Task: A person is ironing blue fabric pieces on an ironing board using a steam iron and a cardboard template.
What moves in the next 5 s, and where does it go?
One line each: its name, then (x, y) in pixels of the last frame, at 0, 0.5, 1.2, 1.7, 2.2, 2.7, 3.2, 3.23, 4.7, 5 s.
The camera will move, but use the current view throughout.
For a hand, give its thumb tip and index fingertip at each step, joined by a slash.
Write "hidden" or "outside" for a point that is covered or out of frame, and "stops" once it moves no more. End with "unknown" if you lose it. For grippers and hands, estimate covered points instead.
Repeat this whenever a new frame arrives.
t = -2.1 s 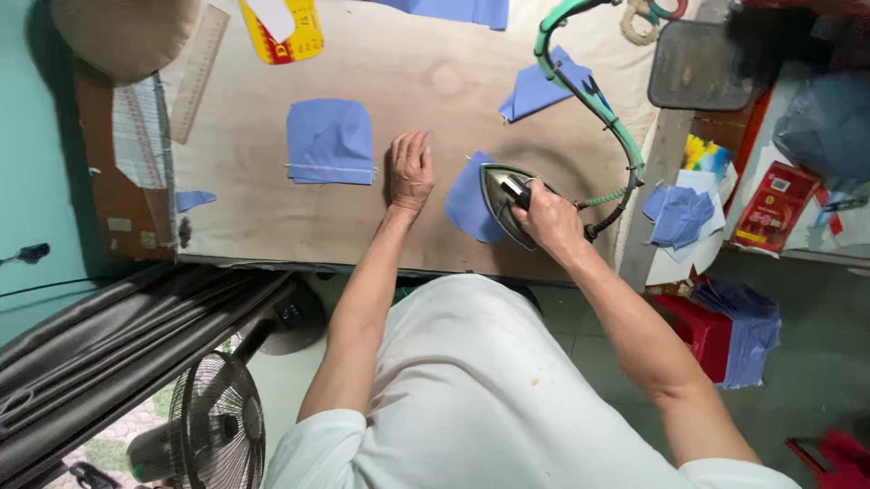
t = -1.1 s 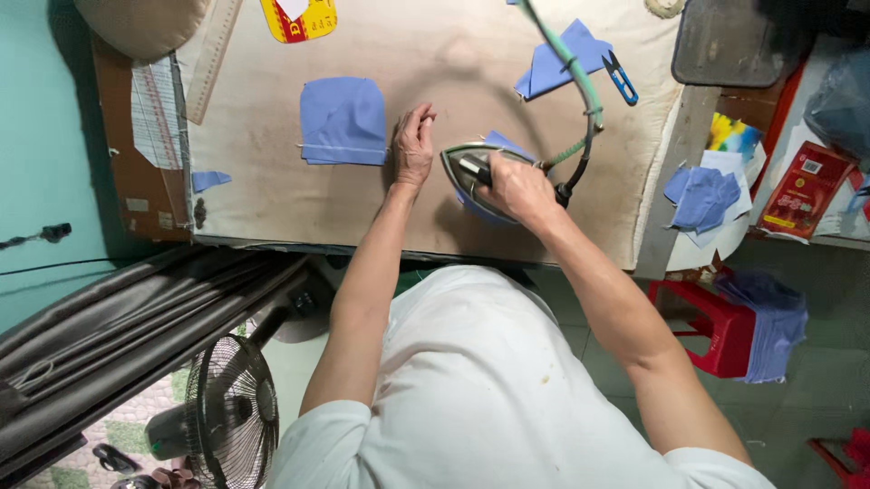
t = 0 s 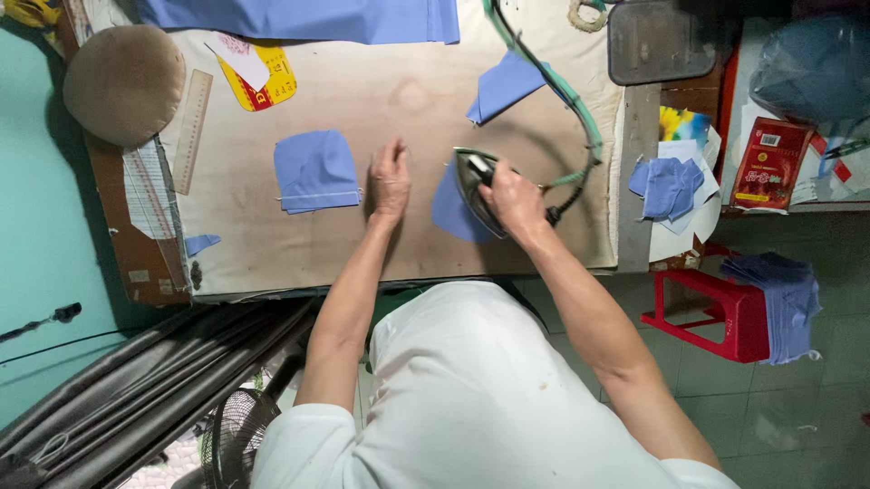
steam iron: (485, 189) (555, 194) (561, 195) (558, 199) (558, 198) (559, 198) (560, 197) (558, 198) (503, 211) (488, 205)
large blue fabric pocket piece: (459, 204) (470, 209) (323, 167) (312, 168) stops
large blue fabric pocket piece: (506, 87) (506, 87) (506, 87) (506, 91) (505, 90) (495, 107) (489, 130) (488, 132) (467, 159) (466, 155)
left hand: (406, 147)/(406, 131) (490, 183)/(487, 179) (318, 206)/(325, 193) (505, 101)/(489, 92) (506, 97)/(490, 72) (491, 112)/(487, 115) (476, 144)/(497, 131) (478, 141)/(496, 131) (480, 215)/(478, 183) (456, 222)/(456, 174)
right hand: (484, 195)/(501, 185) (556, 183)/(579, 181) (548, 176)/(562, 185) (549, 186)/(568, 193) (549, 187)/(567, 192) (551, 189)/(567, 195) (554, 187)/(569, 192) (554, 188)/(569, 192) (500, 215)/(519, 210) (484, 210)/(503, 202)

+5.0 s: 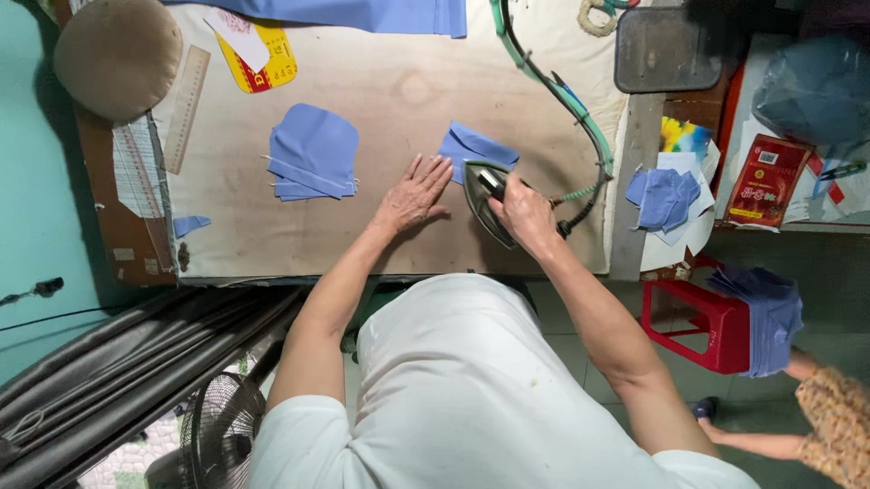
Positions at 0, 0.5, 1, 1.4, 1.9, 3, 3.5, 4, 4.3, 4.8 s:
steam iron: (495, 202) (470, 188) (466, 191) (457, 189) (522, 214) (568, 220) (529, 180) (488, 171) (459, 162) (470, 174)
large blue fabric pocket piece: (476, 151) (476, 151) (476, 151) (476, 151) (489, 155) (482, 180) (455, 188) stops
left hand: (461, 218)/(464, 168) (453, 198)/(450, 159) (394, 163)/(385, 136) (388, 161)/(377, 132) (493, 155)/(503, 147) (480, 226)/(486, 212) (480, 194)/(486, 166) (452, 170)/(437, 144) (426, 173)/(411, 147) (410, 173)/(407, 150)
right hand: (490, 207)/(510, 200) (463, 193)/(490, 190) (468, 202)/(490, 188) (461, 201)/(476, 186) (518, 226)/(539, 214) (550, 218)/(570, 218) (524, 177)/(542, 166) (494, 182)/(508, 166) (459, 172)/(477, 156) (479, 179)/(494, 165)

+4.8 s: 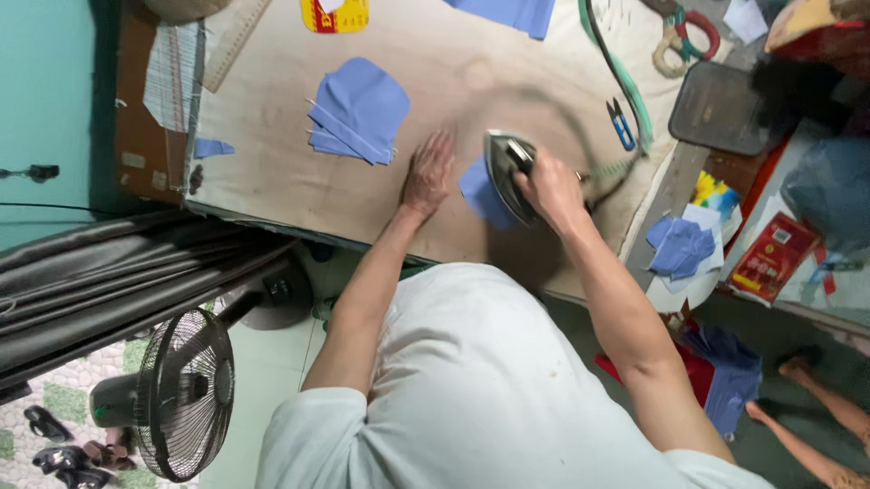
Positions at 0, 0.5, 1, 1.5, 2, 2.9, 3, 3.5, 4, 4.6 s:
steam iron: (515, 173) (477, 201) (523, 208) (502, 178) (565, 217) (722, 131) (734, 140) stops
large blue fabric pocket piece: (489, 190) (489, 190) (489, 190) (489, 190) (514, 196) (406, 90) (396, 105) (489, 139) (490, 111) (377, 128)
left hand: (456, 155)/(459, 133) (434, 150)/(442, 134) (462, 141)/(466, 124) (479, 131)/(491, 117) (536, 172)/(549, 163) (383, 92)/(387, 85) (388, 131)/(394, 123) (496, 167)/(510, 162) (475, 98)/(496, 88) (370, 153)/(375, 147)
right hand: (518, 181)/(536, 171) (476, 224)/(491, 209) (523, 196)/(542, 202) (501, 166)/(526, 171) (572, 204)/(592, 213) (748, 99)/(817, 93) (742, 136)/(784, 127) (527, 163)/(492, 188) (556, 146)/(548, 142) (681, 247)/(723, 266)

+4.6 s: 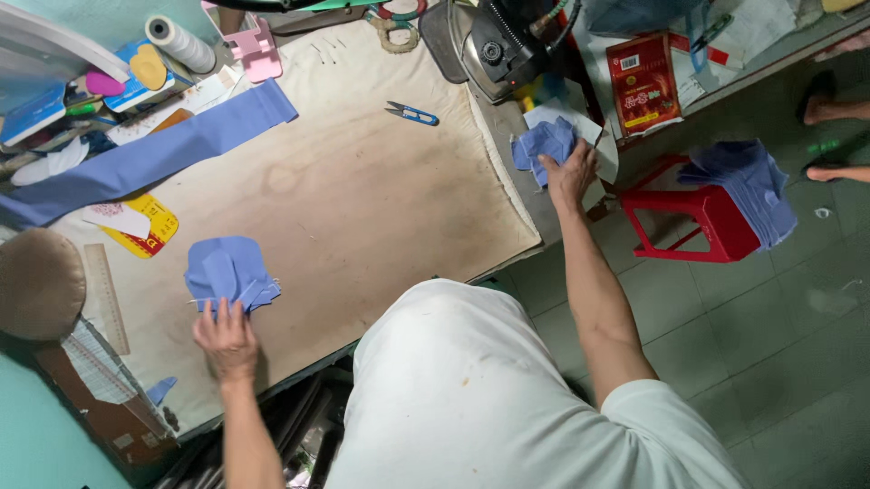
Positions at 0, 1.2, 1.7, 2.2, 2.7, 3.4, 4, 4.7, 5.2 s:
steam iron: (498, 49) (498, 49) (498, 49) (498, 49) (498, 49) (485, 64) (436, 235) (398, 222) (390, 227)
large blue fabric pocket piece: (239, 283) (172, 303) (190, 302) stops
small blue fabric pocket flap: hidden (346, 206) (365, 212) (364, 216) (389, 251) stops
bunch of small blue fabric flaps: (544, 147) (344, 188) (366, 188) (373, 161) stops
left hand: (242, 308)/(242, 301) (114, 327)/(135, 327) (326, 227)/(315, 214) (358, 226)/(356, 222) (364, 245)/(352, 231) (361, 268)/(358, 258) (399, 267)/(382, 242) (389, 279)/(365, 254) (323, 296)/(305, 285)
right hand: (538, 155)/(583, 139) (341, 204)/(350, 190) (380, 196)/(383, 193) (384, 180)/(367, 161) (444, 153)/(442, 154) (467, 60)/(480, 51) (418, 248)/(439, 230) (398, 244)/(397, 223) (391, 249)/(392, 227)

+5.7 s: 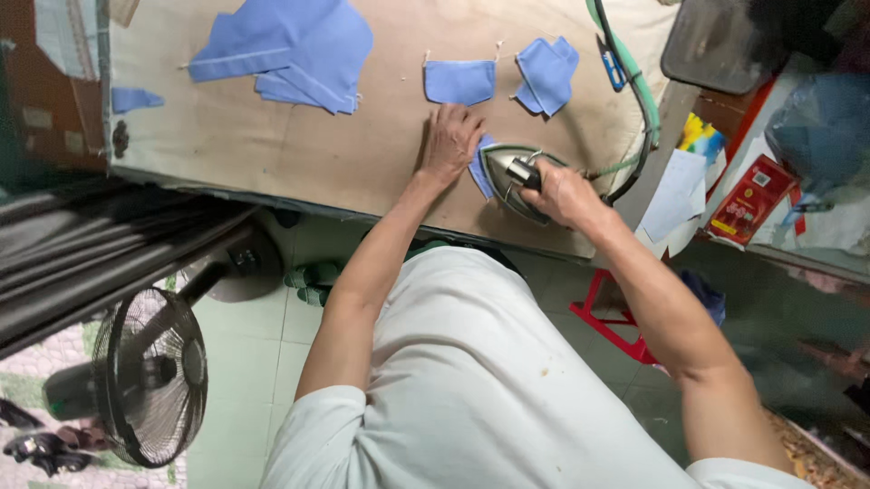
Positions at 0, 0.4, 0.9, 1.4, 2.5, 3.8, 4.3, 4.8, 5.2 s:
steam iron: (523, 181) (525, 202) (521, 220) (633, 185) (737, 93) stops
small blue fabric pocket flap: (484, 167) (484, 167) (497, 159) (496, 178) (496, 178) (496, 178) (487, 192) (499, 173) (541, 178)
blue thread snips: (610, 64) (610, 64) (610, 64) (610, 64) (617, 77) (613, 64) (641, 43) stops
left hand: (495, 127)/(490, 120) (496, 128)/(489, 120) (498, 163)/(502, 162) (489, 195)/(483, 192) (433, 183)/(433, 186) (319, 212)/(314, 222) (485, 179)/(484, 167) (469, 188)/(476, 179) (471, 162)/(477, 142)
right hand: (523, 200)/(538, 182) (521, 217)/(538, 208) (512, 242)/(531, 231) (627, 180)/(647, 187) (631, 82)/(627, 67) (602, 61)/(614, 66) (485, 192)/(495, 187) (509, 213)/(516, 187) (503, 201)/(546, 179)

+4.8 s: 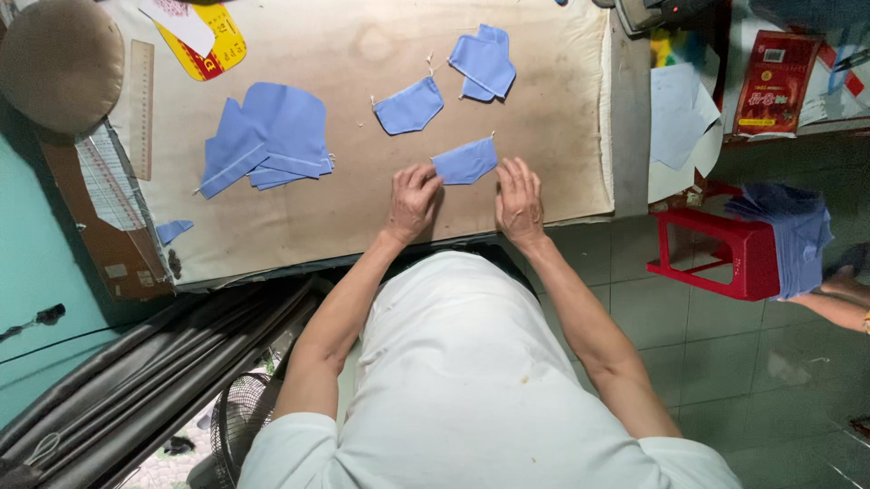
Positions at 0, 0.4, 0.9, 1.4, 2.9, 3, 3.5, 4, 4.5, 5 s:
steam iron: (655, 9) (655, 9) (655, 9) (655, 9) (512, 175) (509, 163) (534, 160) (553, 147) (514, 179) (497, 170)
small blue fabric pocket flap: (465, 162) (510, 149) (522, 148) (521, 146) (493, 150) stops
left hand: (448, 187)/(451, 177) (441, 164)/(438, 144) (511, 160)/(507, 132) (507, 160)/(507, 135) (479, 152)/(468, 147) (477, 153)/(468, 148) (471, 153)/(465, 148) (469, 156)/(451, 139) (393, 169)/(374, 154) (386, 171)/(361, 154)
right hand: (501, 195)/(494, 168) (489, 186)/(521, 149) (529, 186)/(568, 143) (534, 195)/(547, 159) (508, 174)/(529, 167) (505, 162)/(528, 155) (534, 152)/(559, 134) (550, 135)/(575, 123) (516, 199)/(525, 177) (505, 188)/(510, 164)

